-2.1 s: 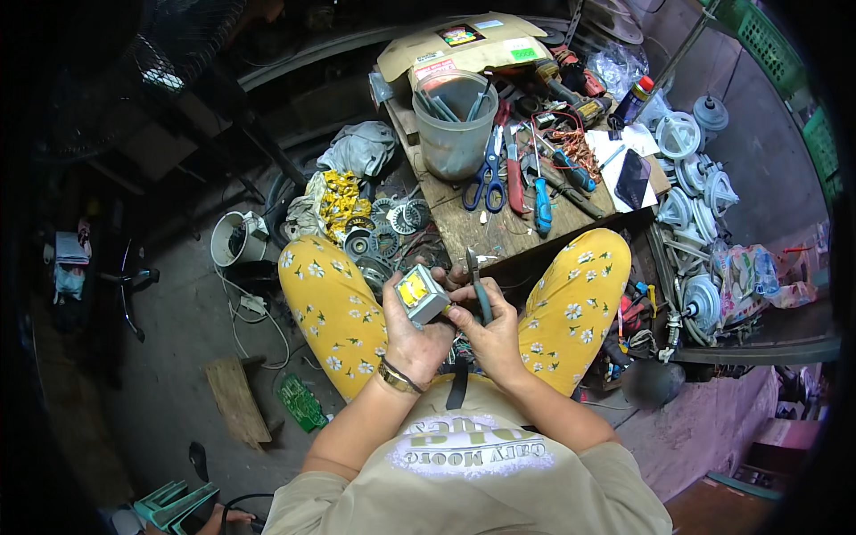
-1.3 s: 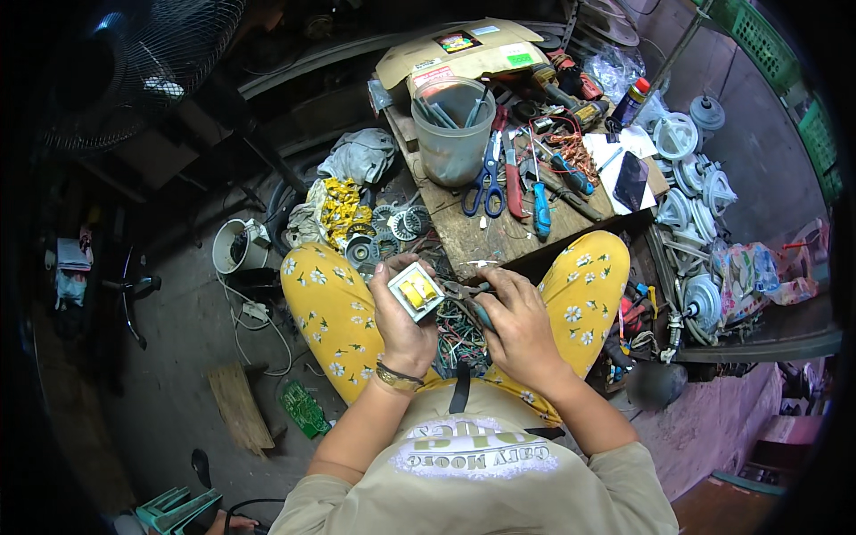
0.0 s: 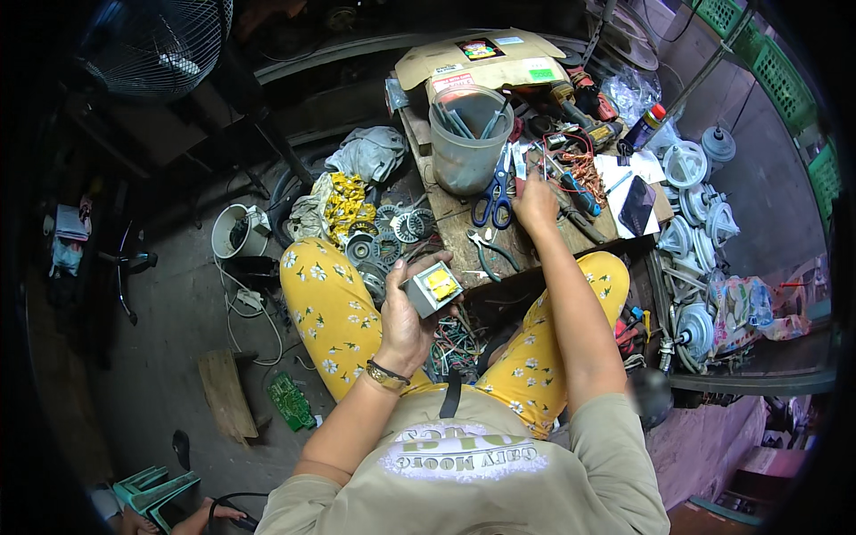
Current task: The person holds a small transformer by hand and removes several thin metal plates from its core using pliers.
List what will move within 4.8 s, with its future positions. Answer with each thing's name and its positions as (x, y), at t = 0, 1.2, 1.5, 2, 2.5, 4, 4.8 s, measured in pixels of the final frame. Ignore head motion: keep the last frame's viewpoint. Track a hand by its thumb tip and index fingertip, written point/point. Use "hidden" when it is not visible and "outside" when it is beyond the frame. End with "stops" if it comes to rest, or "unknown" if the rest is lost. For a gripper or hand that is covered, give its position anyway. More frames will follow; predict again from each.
small transformer with yellow tape: (433, 289) (423, 294) (419, 296) (420, 301) (434, 299) (435, 317) (451, 322)
knife with red handle: (520, 171) (452, 327) (451, 325) (446, 325) (466, 351) (465, 348) (512, 313)
left hand: (398, 259)/(446, 255) (373, 269)/(421, 261) (372, 285)/(412, 264) (376, 284)/(410, 266) (397, 268)/(437, 272) (397, 296)/(427, 291) (421, 288)/(450, 290)
right hand: (519, 195)/(533, 179) (446, 343)/(445, 292) (441, 337)/(443, 290) (435, 336)/(439, 292) (465, 362)/(464, 301) (455, 361)/(451, 319) (491, 313)/(493, 277)

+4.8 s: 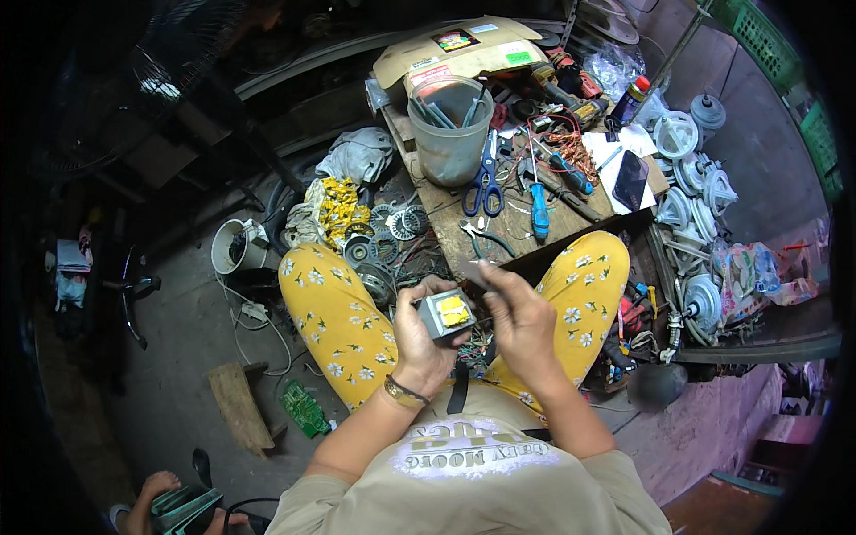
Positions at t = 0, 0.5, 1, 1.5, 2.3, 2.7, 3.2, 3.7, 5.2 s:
knife with red handle: (491, 297) (474, 332) (485, 312) (473, 321) (477, 330) (481, 332) (480, 333) (499, 300) (487, 334)
left hand: (413, 283)/(442, 283) (408, 278)/(435, 275) (423, 293)/(448, 289) (415, 280)/(438, 274) (414, 276)/(443, 278) (418, 279)/(442, 283) (413, 278)/(436, 282) (413, 276)/(445, 276) (440, 279)/(462, 295)
right hand: (484, 301)/(482, 265) (477, 343)/(470, 292) (490, 320)/(485, 278) (479, 332)/(468, 286) (478, 342)/(466, 298) (482, 343)/(470, 298) (478, 344)/(467, 302) (494, 317)/(491, 273) (489, 347)/(476, 305)

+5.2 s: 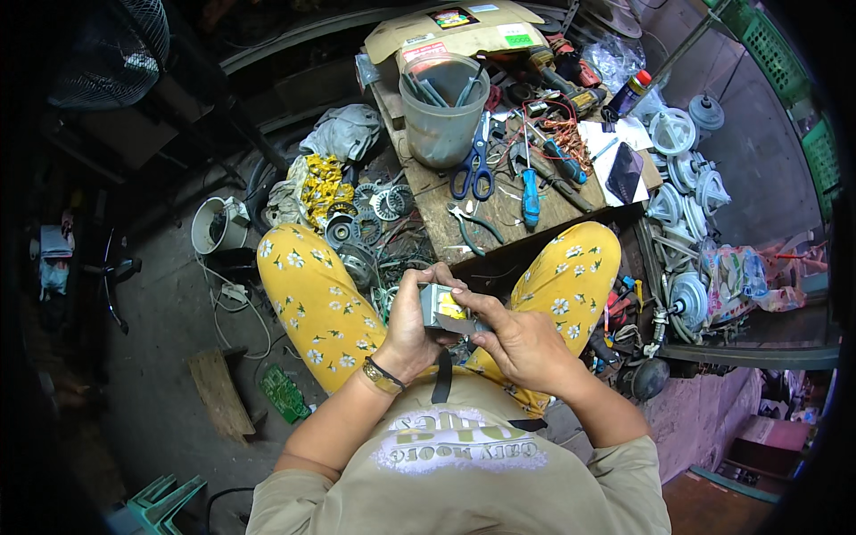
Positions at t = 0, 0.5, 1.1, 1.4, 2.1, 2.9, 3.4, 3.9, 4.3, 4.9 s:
small transformer with yellow tape: (445, 309) (429, 310) (423, 316) (414, 315) (407, 300) (415, 288) (413, 281) (406, 277) stops
knife with red handle: (473, 326) (460, 332) (450, 341) (442, 334) (433, 318) (438, 294) (438, 289) (533, 159) (538, 152) (538, 152)
left hand: (425, 268)/(447, 285) (396, 283)/(423, 287) (392, 307)/(417, 291) (382, 313)/(405, 290) (381, 306)/(391, 286) (379, 281)/(396, 272) (379, 260)/(402, 264) (374, 253)/(402, 254) (392, 248)/(411, 256) (381, 250)/(405, 258)
right hand: (475, 341)/(462, 297) (456, 341)/(451, 298) (449, 348)/(449, 300) (436, 339)/(444, 295) (432, 326)/(429, 287) (435, 297)/(428, 280) (440, 283)/(426, 276) (523, 160)/(537, 143) (407, 299)/(407, 284) (380, 350)/(418, 331)

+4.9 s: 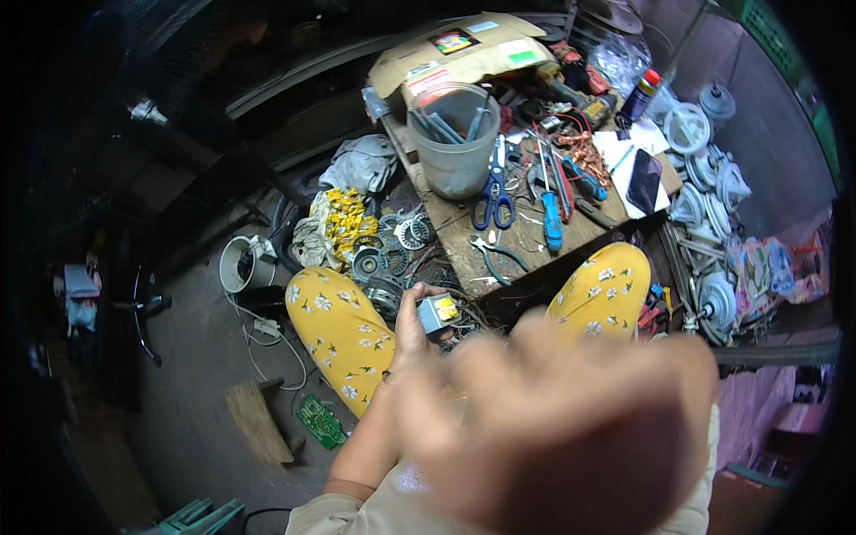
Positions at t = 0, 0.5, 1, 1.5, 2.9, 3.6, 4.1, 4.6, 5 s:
small transformer with yellow tape: (439, 313) (428, 293) (410, 283) (411, 286) (398, 284) (404, 277) (396, 278) (344, 268) (378, 266)
pliers with dark green handles: (498, 258) (499, 250) (495, 297) (463, 292) (452, 301) (463, 280) (457, 315) (554, 277) (451, 282)
left hand: (414, 283)/(437, 290) (390, 263)/(429, 269) (369, 253)/(410, 256) (387, 265)/(411, 265) (369, 259)/(399, 260) (365, 257)/(396, 253) (375, 245)/(392, 251) (317, 226)/(343, 240) (328, 235)/(365, 240)
right hand: (418, 406)/(454, 393) (504, 262)/(514, 244) (503, 310)/(492, 294) (489, 316)/(477, 291) (467, 317)/(454, 306) (479, 324)/(478, 300) (476, 299)/(470, 334) (553, 286)/(552, 270) (471, 317)/(455, 280)

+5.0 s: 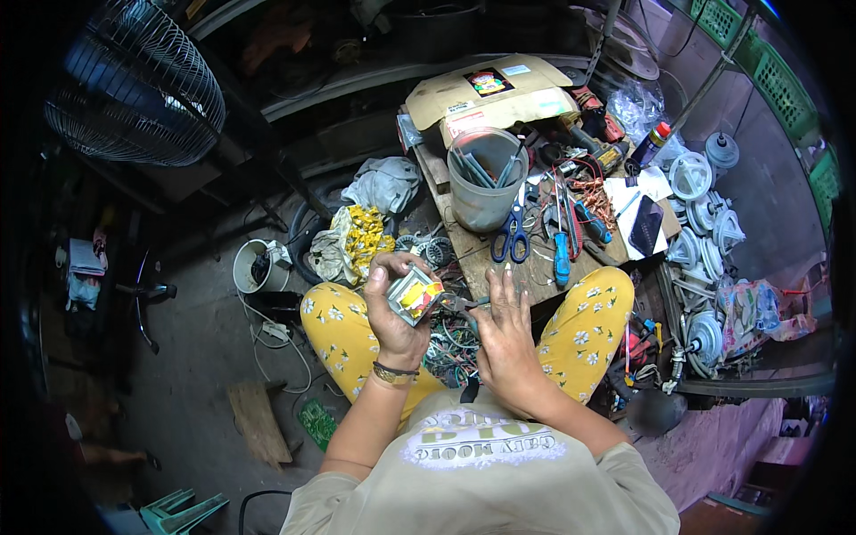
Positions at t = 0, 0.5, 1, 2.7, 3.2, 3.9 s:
small transformer with yellow tape: (415, 296) (428, 300) (434, 297) (444, 318) (438, 318) (444, 321)
pliers with dark green handles: (468, 310) (469, 309) (479, 323) (490, 313) stops
left hand: (373, 267)/(404, 273) (405, 280)/(419, 280) (413, 278)/(428, 279) (407, 275)/(439, 292) (406, 287)/(429, 299) (416, 284)/(437, 296)
right hand: (485, 341)/(474, 309) (487, 330)/(479, 309) (482, 342)/(483, 347) (521, 331)/(511, 306) (507, 338)/(505, 323) (514, 334)/(507, 313)

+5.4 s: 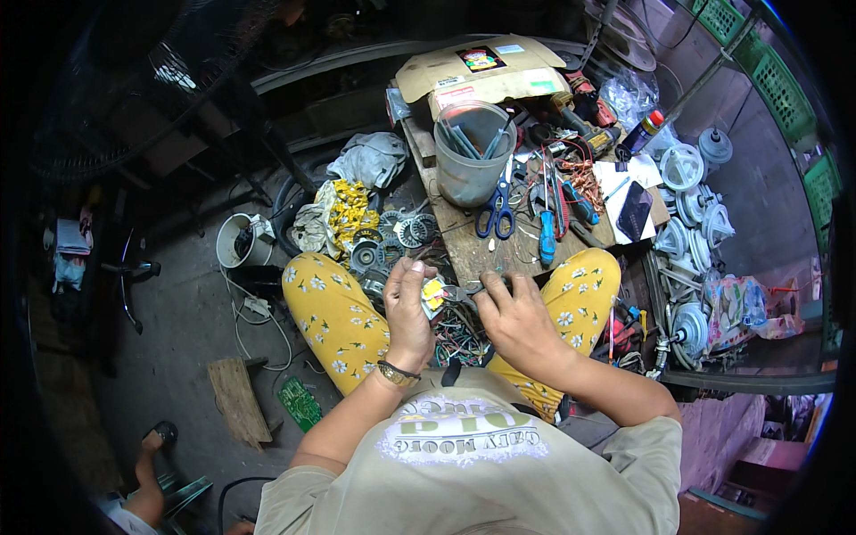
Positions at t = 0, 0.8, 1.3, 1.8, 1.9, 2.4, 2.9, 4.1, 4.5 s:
small transformer with yellow tape: (432, 297) (443, 304) (440, 302) (444, 305) (446, 306) (439, 303) (424, 292) (423, 294) (415, 295)
pliers with dark green handles: (465, 294) (467, 284) (484, 298) (483, 294) (482, 294) (475, 306) (530, 281) (497, 274) (497, 253)
left hand: (414, 263)/(426, 273) (418, 261)/(446, 280) (417, 259)/(443, 278) (420, 261)/(447, 281) (422, 262)/(449, 283) (412, 260)/(441, 280) (393, 250)/(426, 270) (382, 251)/(419, 270) (377, 252)/(414, 267)
right hand: (490, 317)/(485, 297) (461, 309)/(470, 287) (505, 315)/(497, 296) (511, 310)/(488, 285) (508, 308)/(488, 286) (496, 317)/(487, 309) (525, 323)/(525, 319) (503, 298)/(508, 280) (504, 259)/(513, 247)

